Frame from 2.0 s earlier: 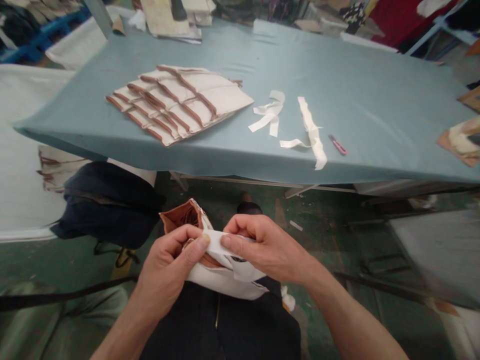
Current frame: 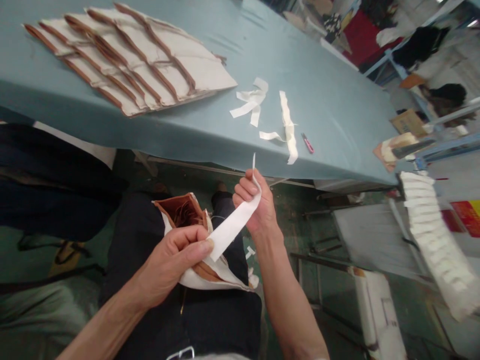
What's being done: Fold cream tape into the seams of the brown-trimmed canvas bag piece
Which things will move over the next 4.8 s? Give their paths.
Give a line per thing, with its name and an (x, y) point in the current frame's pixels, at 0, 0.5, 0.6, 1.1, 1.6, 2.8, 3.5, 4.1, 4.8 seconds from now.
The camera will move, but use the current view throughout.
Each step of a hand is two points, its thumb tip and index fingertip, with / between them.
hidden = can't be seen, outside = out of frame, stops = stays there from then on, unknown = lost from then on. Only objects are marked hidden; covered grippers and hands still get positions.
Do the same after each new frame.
brown-trimmed canvas bag piece: (197, 245) (188, 253) (186, 255) (179, 257) (176, 259) (167, 232) (148, 239) (151, 240) (160, 236)
cream tape strip: (241, 214) (199, 235) (199, 235) (189, 239) (187, 219) (188, 241) (174, 237) stops
right hand: (249, 167)/(244, 181) (209, 240)/(207, 215) (200, 243)/(190, 226) (183, 235)/(180, 237) (185, 213)/(190, 222) (184, 228)/(192, 243) (164, 223)/(177, 235) (167, 219)/(175, 230) (164, 221)/(180, 232)

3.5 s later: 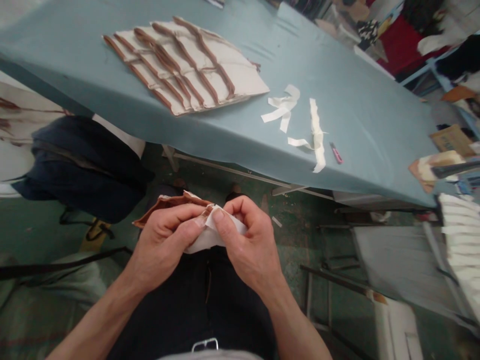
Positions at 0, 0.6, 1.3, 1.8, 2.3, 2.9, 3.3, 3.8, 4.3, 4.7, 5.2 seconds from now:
brown-trimmed canvas bag piece: (197, 224) (195, 226) (204, 224) (196, 218) (198, 238) (219, 259) (214, 244) (220, 236) (216, 241) (215, 247) (220, 251)
cream tape strip: (219, 225) (216, 221) (217, 224) (211, 240) (210, 259) (238, 302) (227, 288) (217, 275) (221, 281) (219, 297) (220, 301)
left hand: (209, 218)/(220, 217) (202, 216)/(209, 220) (203, 218)/(210, 228) (197, 224)/(208, 232) (195, 231)/(194, 237) (212, 238)/(218, 256) (204, 228)/(207, 237) (203, 220)/(219, 229) (196, 233)/(207, 230) (206, 243)/(179, 262) (221, 239)/(188, 259)
right hand: (212, 211)/(220, 224) (211, 209)/(216, 220) (208, 210)/(220, 222) (200, 217)/(215, 229) (190, 233)/(215, 233) (206, 253)/(209, 225) (217, 235)/(236, 235) (214, 230)/(229, 228) (225, 236)/(223, 243) (226, 245)/(222, 254) (217, 248)/(226, 254)

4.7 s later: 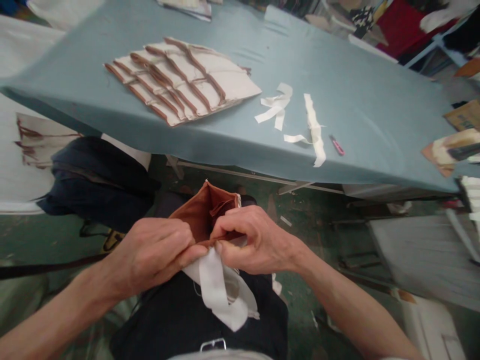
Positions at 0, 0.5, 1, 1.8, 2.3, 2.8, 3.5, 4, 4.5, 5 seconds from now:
brown-trimmed canvas bag piece: (212, 246) (216, 249) (216, 257) (221, 263) (240, 237) (234, 256) (227, 249) (221, 254) (211, 258) (211, 261)
cream tape strip: (217, 293) (218, 297) (216, 314) (208, 310) (192, 254) (186, 254) hidden hidden hidden hidden
left hand: (202, 242)/(179, 261) (216, 237)/(186, 258) (217, 262)/(190, 275) (173, 233)/(163, 253) (238, 225)/(234, 200) (231, 202)/(233, 214) (219, 198)/(213, 214) (219, 200)/(212, 224) (215, 206)/(201, 225) (215, 221)/(207, 234)
right hand: (222, 244)/(219, 253) (213, 247)/(224, 253) (219, 267)/(220, 272) (244, 235)/(244, 236) (254, 215)/(262, 222) (254, 206)/(261, 211) (238, 199)/(239, 204) (210, 213)/(231, 205) (212, 209)/(225, 210) (218, 214)/(226, 217)

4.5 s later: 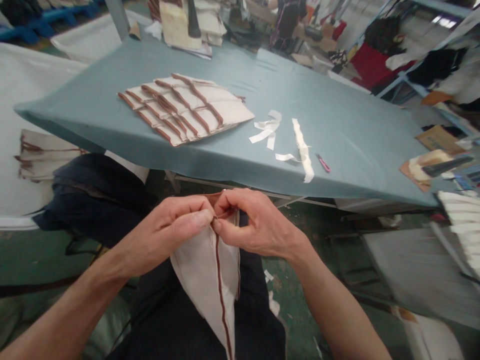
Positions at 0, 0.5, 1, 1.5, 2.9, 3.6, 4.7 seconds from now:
brown-trimmed canvas bag piece: (210, 268) (209, 271) (212, 273) (212, 271) (211, 273) (210, 267) (205, 242)
left hand: (214, 220)/(201, 238) (214, 233)/(206, 246) (214, 235)/(206, 249) (211, 239)/(200, 255) (214, 235)/(202, 239) (205, 226)/(191, 238) (213, 212)/(209, 231)
right hand: (212, 223)/(223, 224) (216, 227)/(223, 230) (219, 227)/(220, 236) (226, 227)/(220, 238) (215, 233)/(213, 228) (211, 224)/(214, 228) (209, 231)/(221, 238)

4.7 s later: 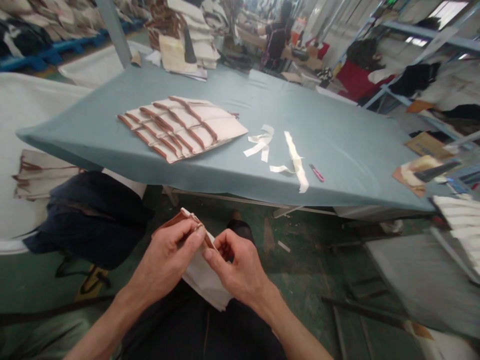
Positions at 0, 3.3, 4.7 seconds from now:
brown-trimmed canvas bag piece: (199, 262) hidden (189, 262)
cream tape strip: (260, 147) (249, 179) (210, 244)
right hand: (203, 250)/(216, 257) (252, 182)/(246, 180) (209, 245)/(212, 236)

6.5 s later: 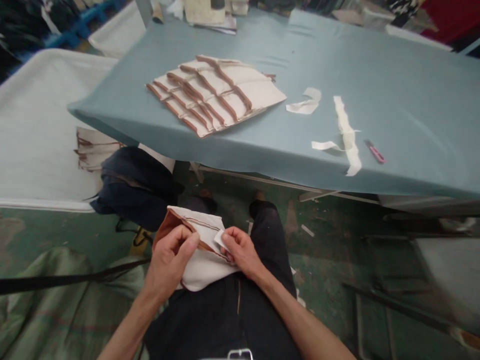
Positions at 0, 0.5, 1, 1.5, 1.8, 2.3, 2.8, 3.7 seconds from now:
brown-trimmed canvas bag piece: (193, 250) (199, 250) (228, 243) (232, 241) (233, 239) (228, 240) (225, 245) (222, 240)
cream tape strip: (221, 240) (233, 238) (247, 242) (254, 237) (253, 234) (249, 235) (241, 237) (244, 234)
left hand: (198, 232)/(189, 252) (194, 232)/(196, 245) (227, 223)/(232, 239) (237, 224)/(241, 237) (236, 227)/(241, 236) (234, 224)/(237, 235) (228, 224)/(228, 235) (232, 235)/(232, 237)
right hand: (220, 232)/(224, 241) (230, 230)/(235, 240) (241, 232)/(245, 242) (251, 226)/(252, 238) (250, 224)/(250, 234) (246, 224)/(247, 235) (241, 227)/(243, 239) (233, 229)/(238, 231)

